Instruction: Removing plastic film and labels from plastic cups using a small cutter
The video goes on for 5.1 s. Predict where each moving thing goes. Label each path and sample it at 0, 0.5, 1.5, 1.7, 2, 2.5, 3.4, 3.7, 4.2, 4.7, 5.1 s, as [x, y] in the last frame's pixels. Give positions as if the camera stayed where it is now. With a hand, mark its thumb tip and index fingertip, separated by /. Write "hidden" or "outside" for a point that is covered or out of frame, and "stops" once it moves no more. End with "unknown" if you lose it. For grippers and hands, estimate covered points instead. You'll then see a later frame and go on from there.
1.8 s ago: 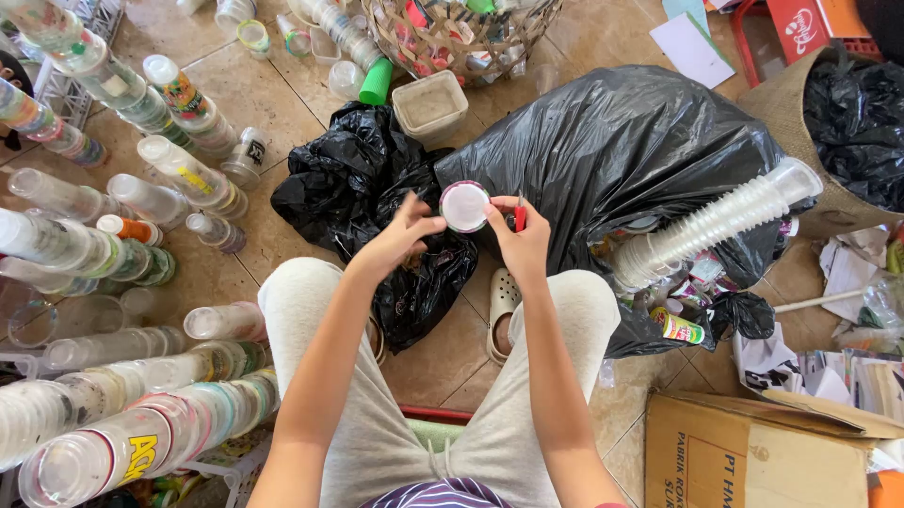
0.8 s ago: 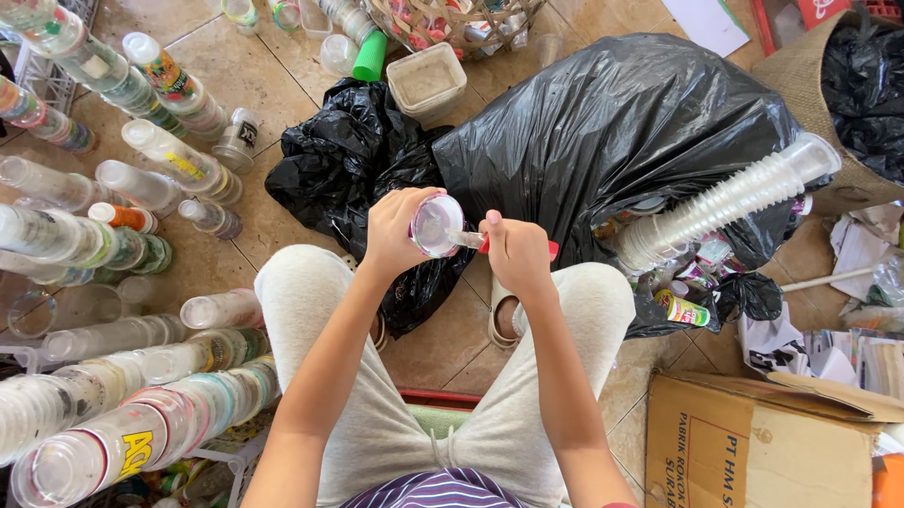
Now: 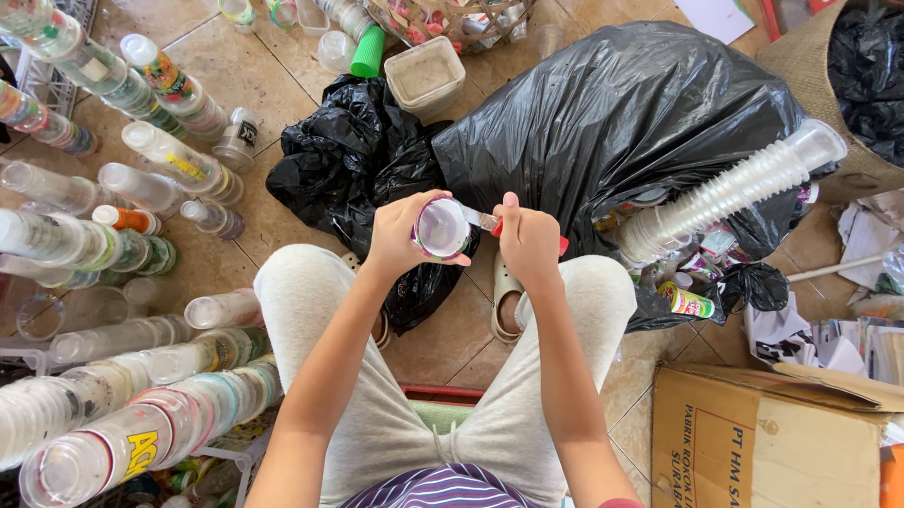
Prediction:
plastic cup with purple label: [441, 229] [441, 224] [436, 259] [433, 264] [429, 270] [425, 261] [437, 271] [422, 255] [426, 260] [436, 261] [432, 209]
small red-handled cutter: [506, 229] [507, 233] [507, 236] [505, 236] [503, 235] [502, 239] [501, 242] [493, 253] [502, 240] [501, 236] [488, 221]
left hand: [470, 258]/[444, 195] [466, 259]/[438, 192] [451, 260]/[451, 255] [447, 259]/[447, 265] [444, 249]/[449, 276] [429, 245]/[445, 262] [432, 242]/[468, 274] [394, 219]/[446, 257] [428, 245]/[443, 267] [422, 237]/[458, 271] [460, 239]/[437, 176]
right hand: [515, 195]/[500, 231] [507, 201]/[491, 235] [493, 207]/[512, 248] [487, 212]/[509, 249] [488, 214]/[508, 249] [485, 214]/[507, 252] [487, 214]/[504, 256] [484, 218]/[501, 262] [485, 212]/[511, 250] [491, 207]/[500, 249] [485, 204]/[482, 214]

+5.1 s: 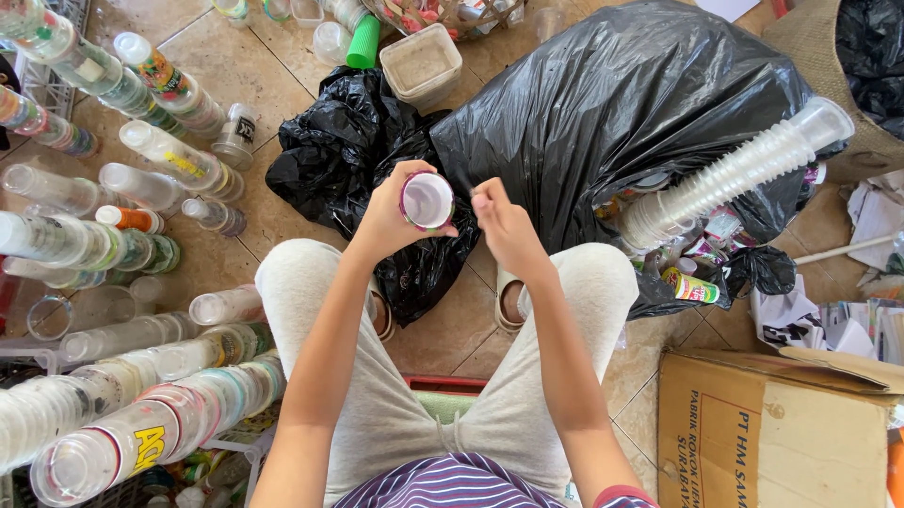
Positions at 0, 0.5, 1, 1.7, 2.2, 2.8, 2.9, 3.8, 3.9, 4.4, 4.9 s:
plastic cup with purple label: [427, 202] [411, 180] [410, 195] [435, 211] [432, 206] [441, 209] [442, 205] [443, 204] [446, 208] [433, 206] [440, 209]
small red-handled cutter: [483, 212] [458, 222] [459, 233] [484, 207] [478, 220] [488, 215] [482, 221] [483, 213] [486, 208] [476, 223] [480, 216]
left hand: [456, 231]/[430, 168] [436, 192]/[400, 148] [436, 206]/[398, 166] [466, 232]/[436, 182] [461, 218]/[429, 171] [451, 226]/[433, 176] [443, 222]/[436, 169] [458, 229]/[431, 174] [462, 235]/[435, 177] [438, 226]/[427, 171] [436, 227]/[434, 177]
right hand: [479, 195]/[477, 205] [442, 222]/[458, 231] [436, 231]/[451, 230] [467, 202]/[476, 208] [457, 221]/[470, 211] [476, 218]/[476, 210] [469, 225]/[471, 213] [482, 213]/[473, 217] [488, 215]/[478, 213] [469, 226]/[462, 224] [479, 219]/[469, 225]

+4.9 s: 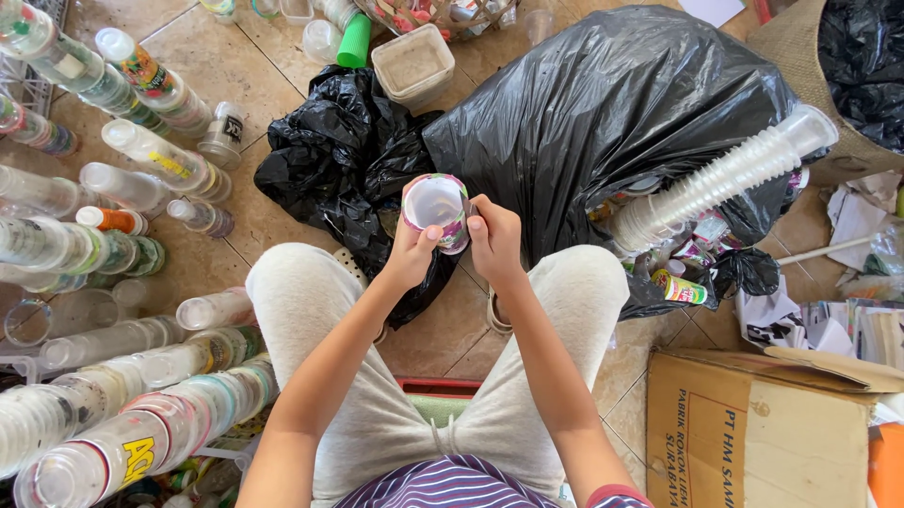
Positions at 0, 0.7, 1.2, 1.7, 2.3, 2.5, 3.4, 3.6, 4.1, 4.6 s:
plastic cup with purple label: [436, 209] [426, 207] [416, 211] [412, 210] [411, 208] [412, 209] [421, 217] [413, 208] [421, 222] [421, 225]
small red-handled cutter: [476, 216] [470, 224] [471, 230] [473, 233] [468, 227] [468, 226] [478, 220] [471, 231] [477, 227] [479, 235]
left hand: [432, 227]/[431, 177] [438, 238]/[425, 172] [433, 242]/[414, 178] [432, 242]/[413, 183] [431, 239]/[410, 183] [430, 240]/[415, 185] [439, 248]/[423, 188] [432, 241]/[413, 179] [435, 252]/[430, 196] [420, 246]/[433, 214]
right hand: [476, 219]/[466, 225] [467, 230]/[463, 226] [454, 225]/[472, 234] [448, 230]/[471, 237] [441, 225]/[464, 231] [441, 223]/[463, 231] [454, 218]/[472, 224] [448, 232]/[466, 234] [452, 224]/[469, 230] [455, 233]/[473, 237]

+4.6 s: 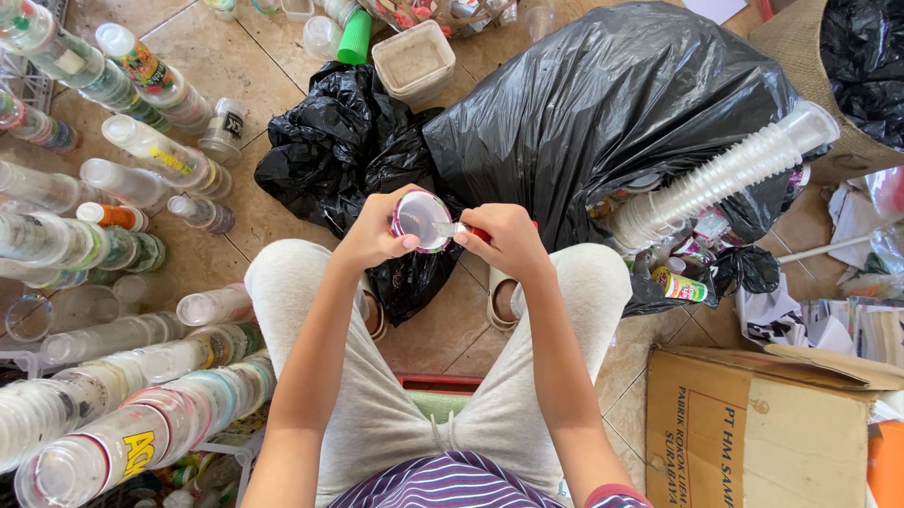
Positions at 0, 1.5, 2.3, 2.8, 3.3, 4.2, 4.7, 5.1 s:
plastic cup with purple label: [421, 223] [415, 244] [409, 250] [404, 247] [405, 254] [403, 255] [416, 192] [364, 209]
small red-handled cutter: [479, 233] [475, 239] [473, 240] [468, 242] [468, 244] [466, 244] [475, 201] [467, 207]
left hand: [420, 244]/[433, 212] [422, 251]/[419, 256] [419, 254]/[415, 261] [419, 254]/[408, 255] [418, 255]/[411, 265] [418, 253]/[409, 270] [427, 218]/[415, 162] [365, 215]/[370, 179]
right hand: [455, 231]/[473, 235] [451, 238]/[466, 241] [448, 242]/[458, 238] [441, 247]/[463, 244] [439, 249]/[460, 244] [437, 250]/[458, 244] [480, 191]/[471, 217] [453, 203]/[469, 219]

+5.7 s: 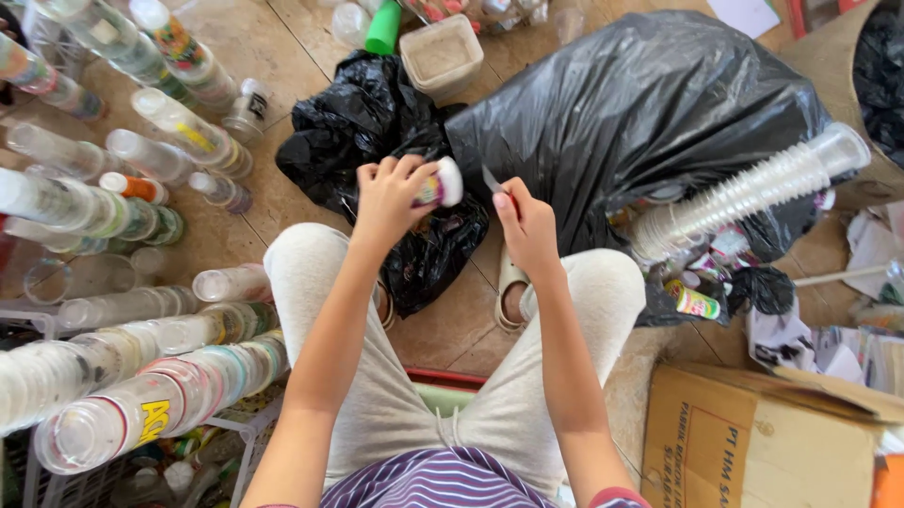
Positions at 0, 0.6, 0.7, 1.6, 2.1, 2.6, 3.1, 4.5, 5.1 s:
plastic cup with purple label: [431, 183] [442, 174] [443, 180] [458, 211] [456, 214] [456, 219] [451, 216] [445, 212] [446, 212]
small red-handled cutter: [506, 199] [496, 229] [492, 234] [504, 227] [496, 232] [504, 227] [494, 227] [476, 229] [484, 226]
left hand: [430, 208]/[435, 169] [452, 204]/[422, 153] [459, 207]/[429, 156] [446, 219]/[444, 179] [452, 213]/[445, 178] [448, 222]/[446, 185] [449, 237]/[439, 183] [450, 232]/[434, 181] [450, 219]/[440, 181]
right hand: [497, 197]/[499, 209] [480, 228]/[484, 224] [479, 228]/[484, 224] [485, 227]/[496, 211] [478, 237]/[487, 221] [492, 229]/[494, 218] [484, 233]/[482, 221] [477, 235]/[463, 227] [480, 229]/[473, 224]

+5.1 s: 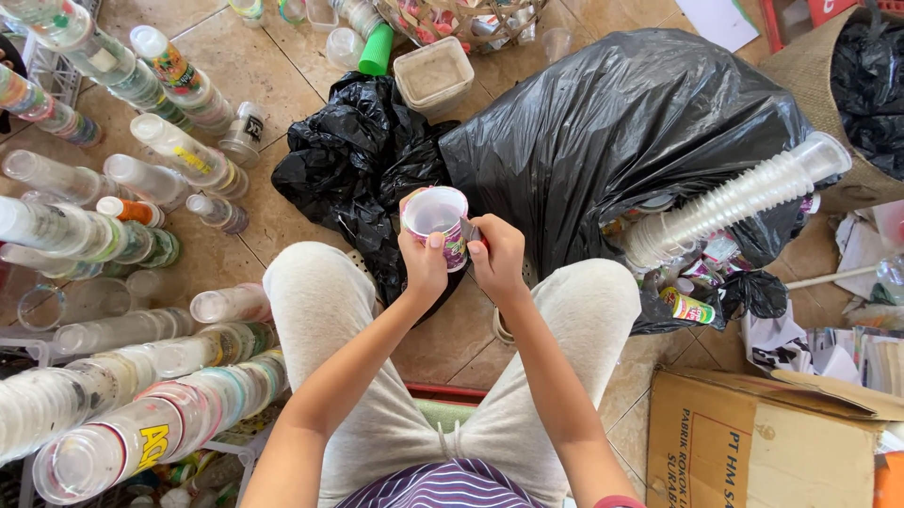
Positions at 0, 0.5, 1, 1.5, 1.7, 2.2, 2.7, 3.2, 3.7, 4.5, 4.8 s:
plastic cup with purple label: [438, 224] [430, 213] [426, 212] [437, 226] [434, 221] [432, 210] [440, 215] [430, 201] [422, 195] [395, 180] [336, 169]
small red-handled cutter: [476, 237] [481, 240] [478, 240] [485, 235] [487, 231] [503, 214] [490, 220] [475, 216] [465, 219] [400, 290] hidden
left hand: [442, 232]/[431, 194] [454, 252]/[421, 181] [445, 242]/[418, 184] [452, 266]/[440, 197] [451, 259]/[436, 190] [454, 238]/[429, 181] [460, 235]/[446, 185] [452, 227]/[431, 171] [443, 221]/[418, 167] [420, 191]/[372, 152] [345, 175]/[299, 147]
right hand: [473, 241]/[465, 235] [467, 240]/[473, 234] [464, 238]/[478, 241] [467, 232]/[481, 237] [474, 232]/[485, 238] [486, 212]/[480, 215] [463, 208]/[471, 225] [448, 233]/[454, 220] [447, 233]/[459, 216] [437, 187]/[438, 199] [374, 211]/[366, 181]

